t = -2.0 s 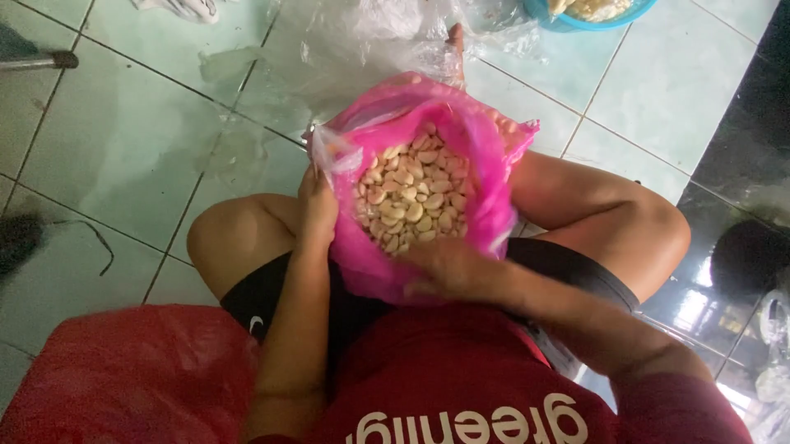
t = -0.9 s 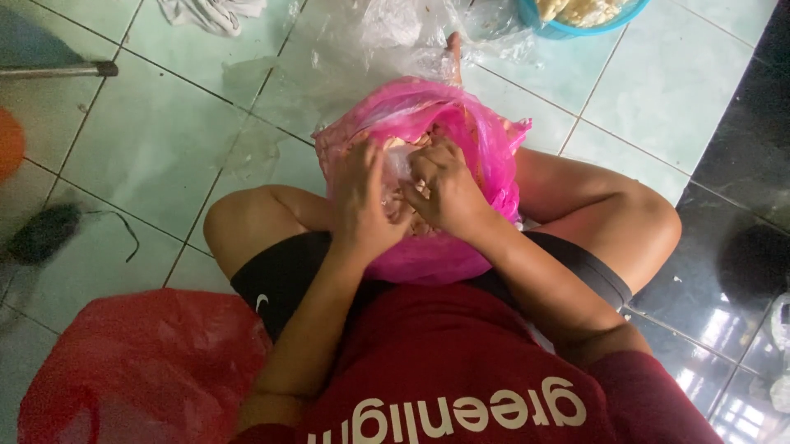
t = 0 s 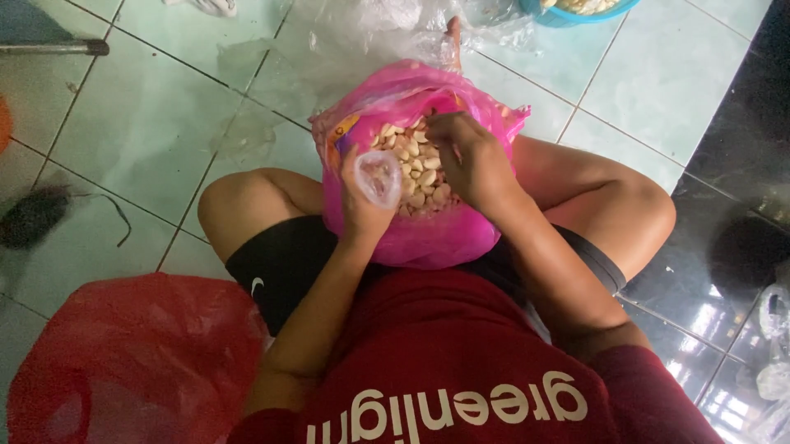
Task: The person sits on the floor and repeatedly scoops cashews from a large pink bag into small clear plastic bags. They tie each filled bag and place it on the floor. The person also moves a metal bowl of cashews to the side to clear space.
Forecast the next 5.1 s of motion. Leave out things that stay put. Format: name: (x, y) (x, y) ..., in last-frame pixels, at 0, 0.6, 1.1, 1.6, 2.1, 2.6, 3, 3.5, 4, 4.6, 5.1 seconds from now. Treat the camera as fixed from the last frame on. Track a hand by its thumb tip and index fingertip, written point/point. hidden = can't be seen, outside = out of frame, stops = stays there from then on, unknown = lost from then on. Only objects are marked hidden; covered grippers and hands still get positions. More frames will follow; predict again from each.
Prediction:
small clear plastic bag: (378, 179) (385, 180) (394, 176) (407, 178) (406, 179) (407, 178) (399, 183) (401, 184) (406, 183) (399, 182) (408, 176)
left hand: (397, 176)/(356, 148) (405, 174)/(365, 149) (415, 178)/(376, 150) (439, 205)/(386, 144) (436, 187)/(387, 146) (429, 183)/(385, 143) (423, 182)/(383, 148) (426, 186)/(384, 154) (425, 190)/(387, 155) (424, 190)/(380, 154) (388, 182)/(387, 156)
right hand: (435, 141)/(427, 135) (411, 193)/(404, 164) (425, 173)/(426, 146) (407, 197)/(404, 162) (388, 149)/(387, 138) (428, 147)/(417, 141) (443, 177)/(436, 164) (426, 218)/(438, 185) (437, 173)/(435, 168) (411, 173)/(388, 175) (430, 163)/(428, 150)

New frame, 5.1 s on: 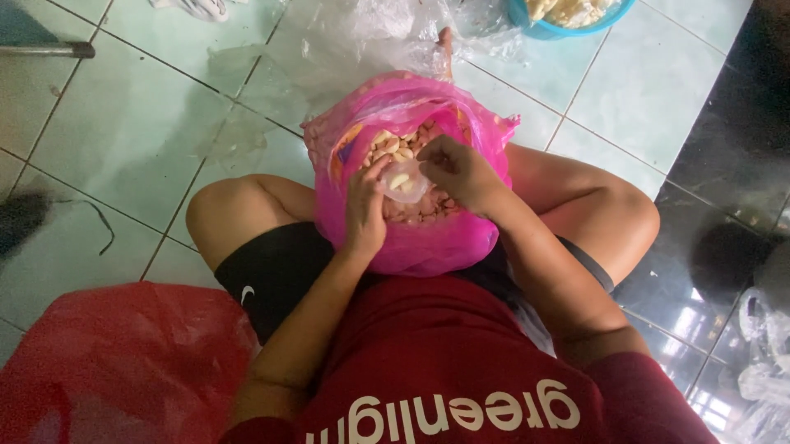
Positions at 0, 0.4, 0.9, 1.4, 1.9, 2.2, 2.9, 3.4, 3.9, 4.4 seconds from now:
small clear plastic bag: (404, 181) (420, 165) (438, 156) (420, 207) (439, 195) (379, 155) (448, 186) (452, 217) (434, 199) (446, 224)
left hand: (384, 187)/(383, 161) (392, 162)/(393, 131) (444, 213)/(431, 153) (424, 232)/(421, 205) (403, 170)/(436, 188) (379, 171)/(403, 183) (442, 207)/(440, 140) (432, 200)/(406, 155) (431, 200)/(398, 135) (443, 206)/(451, 187)
right hand: (426, 168)/(424, 155) (457, 142)/(457, 121) (436, 149)/(421, 158) (569, 134)/(566, 98) (403, 192)/(396, 183) (459, 211)/(437, 208) (426, 191)/(431, 178) (449, 196)/(446, 192) (442, 212)/(441, 201) (436, 199)/(449, 193)

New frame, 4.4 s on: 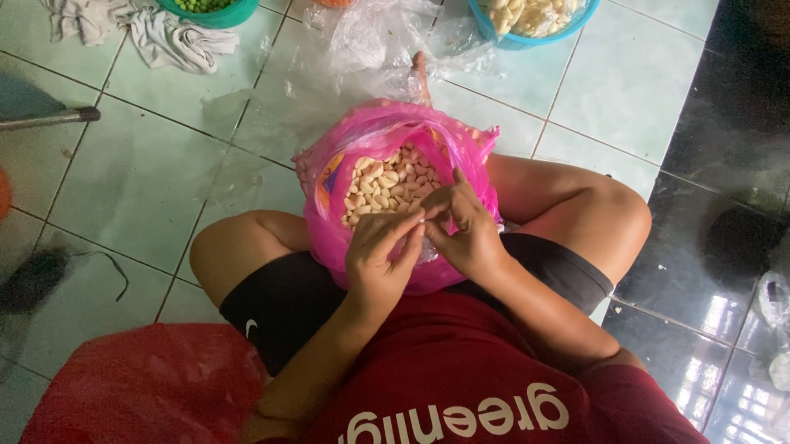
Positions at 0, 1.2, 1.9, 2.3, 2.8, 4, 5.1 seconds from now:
small clear plastic bag: (426, 244) (477, 172) hidden hidden hidden hidden hidden
small clear plastic bag: hidden hidden hidden hidden (424, 109) (415, 177) (419, 200)
left hand: (421, 227)/(424, 209) (381, 220)/(358, 184) (284, 227)/(264, 207) (282, 234)/(275, 218) (393, 209)/(393, 196) (424, 227)/(417, 232) (415, 233)/(414, 222)
right hand: (415, 221)/(426, 214) (474, 194)/(476, 166) (457, 65)/(456, 52) (418, 95)/(422, 93) (459, 108)/(462, 114) (455, 190)/(451, 204) (448, 218)/(439, 212)

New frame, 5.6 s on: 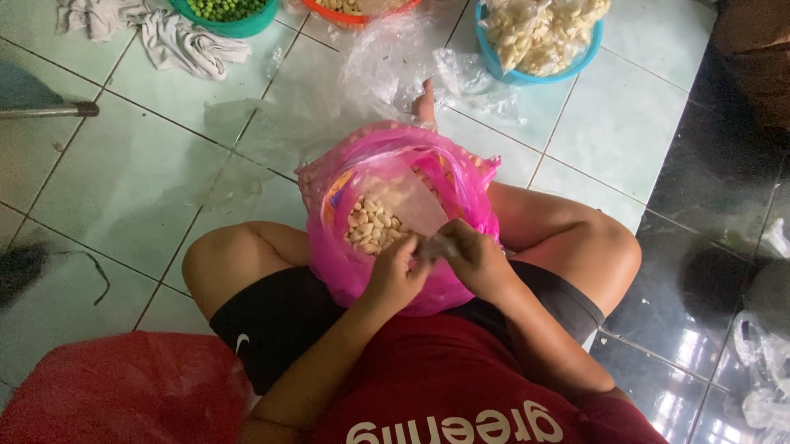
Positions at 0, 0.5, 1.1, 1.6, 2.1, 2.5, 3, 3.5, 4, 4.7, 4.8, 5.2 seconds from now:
small clear plastic bag: (422, 216) (428, 225) (432, 222) (432, 229) (425, 232) (420, 231) (368, 228) (296, 235) (325, 237) (361, 236) (344, 234) (354, 236)
left hand: (428, 254)/(428, 256) (428, 255)/(428, 255) (406, 254)/(406, 238) (411, 254)/(419, 230) (420, 250)/(409, 220) (413, 249)/(408, 216) (399, 227)/(383, 198) (336, 234)/(283, 199) (355, 243)/(312, 202) (385, 247)/(351, 201) (377, 238)/(343, 198) (390, 238)/(359, 198)
right hand: (434, 248)/(432, 234) (457, 228)/(449, 238) (447, 242)/(452, 229) (454, 244)/(442, 217) (437, 238)/(443, 215) (426, 244)/(426, 251) (401, 236)/(404, 241) (386, 187)/(377, 166) (385, 211)/(390, 189) (420, 199)/(420, 183) (406, 201)/(403, 187) (369, 247)/(370, 219)

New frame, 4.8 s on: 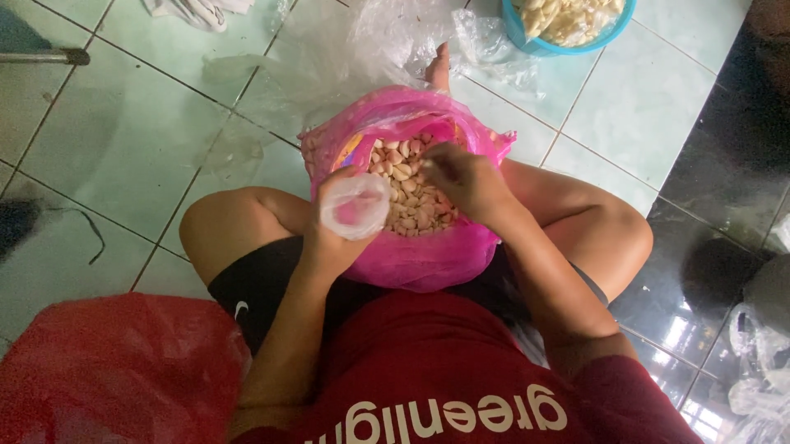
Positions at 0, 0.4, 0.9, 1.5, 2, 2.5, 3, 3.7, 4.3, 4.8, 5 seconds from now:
small clear plastic bag: (354, 205) (365, 207) (374, 203) (418, 181) (421, 195) (411, 195) (407, 195) (392, 213) (404, 208) stops
left hand: (388, 211)/(354, 167) (402, 211)/(372, 167) (398, 216)/(376, 175) (433, 208)/(408, 157) (439, 210)/(409, 167) (428, 210)/(394, 158) (406, 197)/(402, 167) (383, 190)/(380, 182) (380, 193)/(387, 194) (398, 212)/(394, 204) (391, 208)/(388, 202)
right hand: (419, 174)/(417, 158) (377, 220)/(378, 191) (389, 180)/(395, 157) (458, 189)/(438, 152) (433, 210)/(412, 176) (408, 200)/(394, 181) (430, 180)/(430, 168) (398, 226)/(407, 215) (420, 203)/(417, 188) (414, 216)/(417, 183) (439, 198)/(440, 175)

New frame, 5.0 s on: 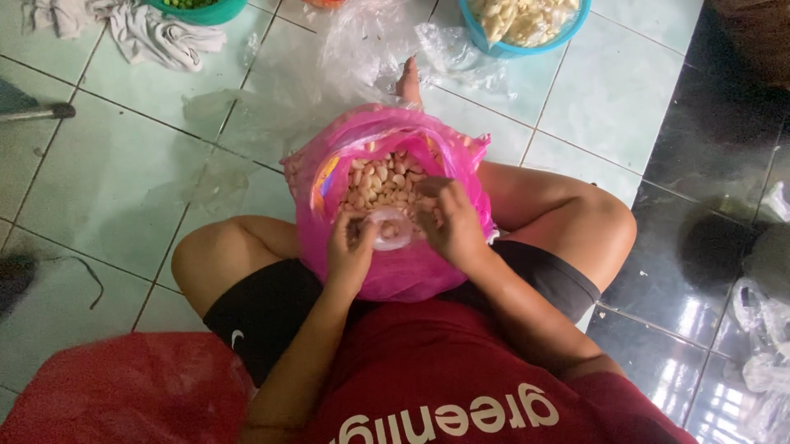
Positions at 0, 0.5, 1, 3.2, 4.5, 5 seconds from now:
small clear plastic bag: (389, 228) (382, 232) (375, 233) (348, 229) (378, 236) (360, 213)
blue plastic basket of packets: (523, 20) (523, 20) (565, 11) outside outside hidden
metal bowl of cashews: hidden hidden hidden (775, 279) outside outside
left hand: (374, 225)/(371, 219) (360, 229)/(359, 222) (356, 235)/(355, 225) (340, 223)/(336, 217) (366, 238)/(365, 233) (352, 228)/(337, 208)
right hand: (419, 210)/(417, 189) (552, 55)/(551, 56) (591, 71)/(585, 73) (730, 305)/(725, 307) (589, 57)/(583, 50) (544, 75)/(551, 62)

